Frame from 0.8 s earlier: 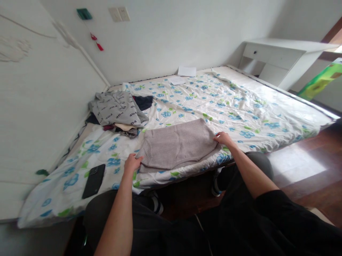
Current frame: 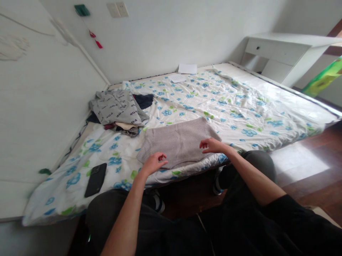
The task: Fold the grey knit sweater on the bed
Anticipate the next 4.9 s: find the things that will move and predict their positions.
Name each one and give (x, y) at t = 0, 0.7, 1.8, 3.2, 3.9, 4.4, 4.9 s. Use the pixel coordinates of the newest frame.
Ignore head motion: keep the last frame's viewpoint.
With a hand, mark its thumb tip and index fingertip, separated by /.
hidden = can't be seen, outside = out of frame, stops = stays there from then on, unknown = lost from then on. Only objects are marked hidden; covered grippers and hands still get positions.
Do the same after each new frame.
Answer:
grey knit sweater: (179, 142) (179, 142) (178, 144) (180, 151) stops
left hand: (166, 161)/(165, 159) (171, 169)/(171, 170) (147, 162)/(144, 163) (149, 138)/(145, 135) (152, 138)/(150, 141) (144, 139)/(143, 138) (162, 142)/(161, 136)
right hand: (204, 152)/(201, 149) (200, 161)/(199, 162) (213, 145)/(216, 144) (203, 125)/(205, 122) unknown

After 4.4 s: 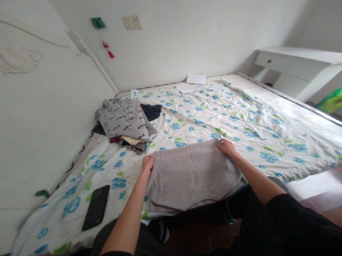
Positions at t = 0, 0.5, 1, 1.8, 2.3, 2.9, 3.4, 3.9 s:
left hand: (153, 156)/(152, 154) (173, 161)/(171, 153) (171, 160)/(170, 152) (171, 160)/(170, 152) (171, 159)/(169, 151) (157, 152)/(156, 152) (158, 154)/(156, 153) (172, 157)/(171, 150)
right hand: (219, 145)/(220, 141) (187, 157)/(186, 148) (177, 159)/(175, 152) (215, 143)/(215, 136) (216, 141)/(219, 142) (214, 142)/(215, 143) (215, 141)/(217, 142) (216, 142)/(218, 136)

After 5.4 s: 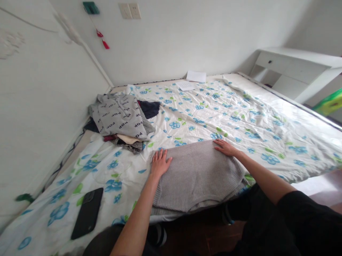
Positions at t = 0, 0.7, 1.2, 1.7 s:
right hand: (214, 147)/(212, 142) (217, 138)/(219, 139) (200, 141)/(200, 140) (169, 152)/(175, 150)

